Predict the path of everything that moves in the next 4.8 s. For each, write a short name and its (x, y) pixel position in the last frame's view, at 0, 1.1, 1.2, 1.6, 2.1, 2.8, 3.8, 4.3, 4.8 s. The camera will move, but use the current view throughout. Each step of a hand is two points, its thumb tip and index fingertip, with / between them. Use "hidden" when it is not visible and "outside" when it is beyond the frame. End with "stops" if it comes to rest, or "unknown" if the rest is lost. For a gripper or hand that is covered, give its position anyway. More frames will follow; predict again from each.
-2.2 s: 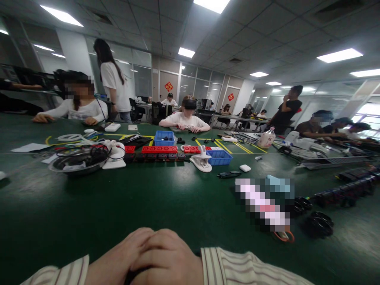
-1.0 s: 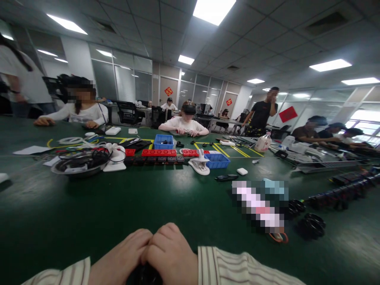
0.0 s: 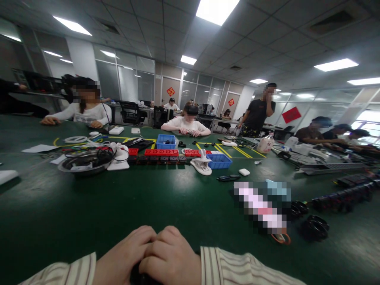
black plastic ring nut: (140, 275) hidden hidden (145, 272) (142, 278) (137, 269) (147, 275) (149, 272) (150, 269)
left hand: outside/(158, 270) outside/(159, 275) outside/(164, 266) outside/(161, 269) outside/(166, 259) outside/(165, 263) outside/(167, 253) outside/(160, 268) outside/(157, 258)
right hand: outside/(141, 268) outside/(133, 283) outside/(131, 277) (137, 282)/(146, 264) outside/(137, 272) outside outside/(139, 261) outside/(140, 273) (137, 274)/(146, 255)

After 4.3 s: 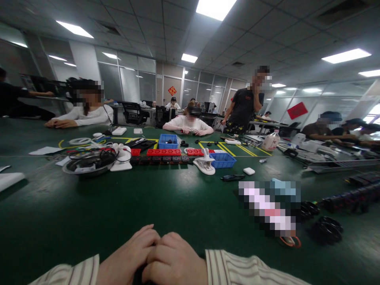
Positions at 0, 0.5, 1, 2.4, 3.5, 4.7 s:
black plastic ring nut: (151, 277) (153, 274) hidden (140, 273) (150, 272) hidden
left hand: outside/(162, 273) outside/(160, 262) outside/(163, 270) outside/(162, 271) outside/(163, 263) outside/(173, 257)
right hand: outside/(143, 277) (139, 281)/(148, 260) outside/(137, 284) outside/(142, 274) (150, 275)/(150, 260) outside

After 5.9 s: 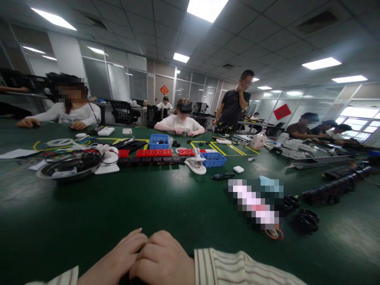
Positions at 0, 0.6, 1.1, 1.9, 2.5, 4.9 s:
black plastic ring nut: hidden (135, 280) (135, 282) (148, 256) (170, 220) (177, 215)
black threaded plastic socket: hidden hidden hidden (139, 273) (144, 256) (328, 234)
left hand: outside/(151, 277) outside/(152, 264) outside/(160, 254) outside/(155, 257) (145, 266)/(143, 251) (144, 255)/(152, 221)
right hand: outside/(131, 275) outside/(136, 265) outside/(129, 267) (137, 261)/(138, 239) (163, 224)/(167, 210) outside/(369, 223)

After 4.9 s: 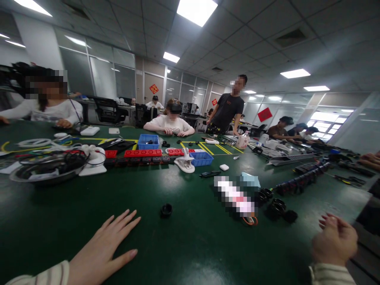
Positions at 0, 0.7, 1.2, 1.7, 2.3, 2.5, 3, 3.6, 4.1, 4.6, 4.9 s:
black plastic ring nut: (166, 211) (172, 221) (255, 223) (329, 224) (304, 210) (296, 214) (294, 218) stops
black round fitting with ring nut: (263, 197) (263, 197) (263, 197) (263, 197) (263, 197) (263, 197) (263, 197) (262, 197) (265, 201) (272, 259) outside
right hand: (323, 213)/(318, 205) (175, 233)/(167, 217) unknown

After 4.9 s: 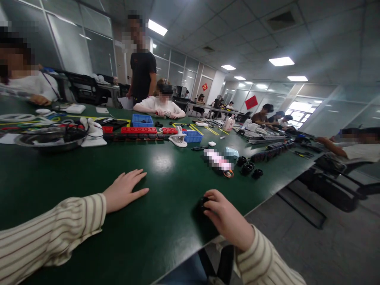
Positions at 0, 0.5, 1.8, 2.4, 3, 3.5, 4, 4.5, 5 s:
black round fitting with ring nut: (205, 206) (132, 182) (137, 190) (134, 191) (137, 187) (132, 191) (139, 191) (136, 195) (138, 191)
left hand: (148, 189)/(147, 174) (135, 188)/(135, 174) (138, 196)/(142, 178) (134, 195)/(145, 181) (142, 198)/(143, 181) (140, 198)/(147, 180) (142, 202)/(144, 183) (140, 199)/(147, 179) (139, 195)/(145, 186)
right hand: (205, 210)/(203, 213) (122, 185)/(121, 177) (134, 187)/(131, 173) (138, 189)/(133, 183) (129, 190)/(138, 175) (143, 192)/(132, 190) (131, 192)/(138, 177) (139, 195)/(132, 186) (134, 192)/(139, 180)

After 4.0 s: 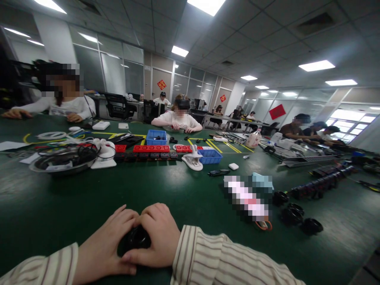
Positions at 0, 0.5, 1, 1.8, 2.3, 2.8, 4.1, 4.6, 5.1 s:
black round fitting with ring nut: (135, 239) (130, 248) (135, 239) (136, 235) (127, 247) (138, 239) (130, 251) (137, 241) (127, 253)
left hand: (135, 264)/(143, 227) (134, 256)/(148, 223) (133, 251)/(143, 235) (138, 259)/(141, 230) (137, 255)/(146, 240) (141, 259)/(145, 233) (129, 256)/(144, 238) (137, 254)/(146, 233) (135, 262)/(151, 226)
right hand: (117, 259)/(134, 225) (127, 264)/(119, 249) (123, 254)/(135, 229) (122, 247)/(139, 224) (134, 256)/(125, 253) (117, 257)/(138, 229) (134, 258)/(127, 258) (117, 257)/(134, 234) (127, 276)/(121, 268)

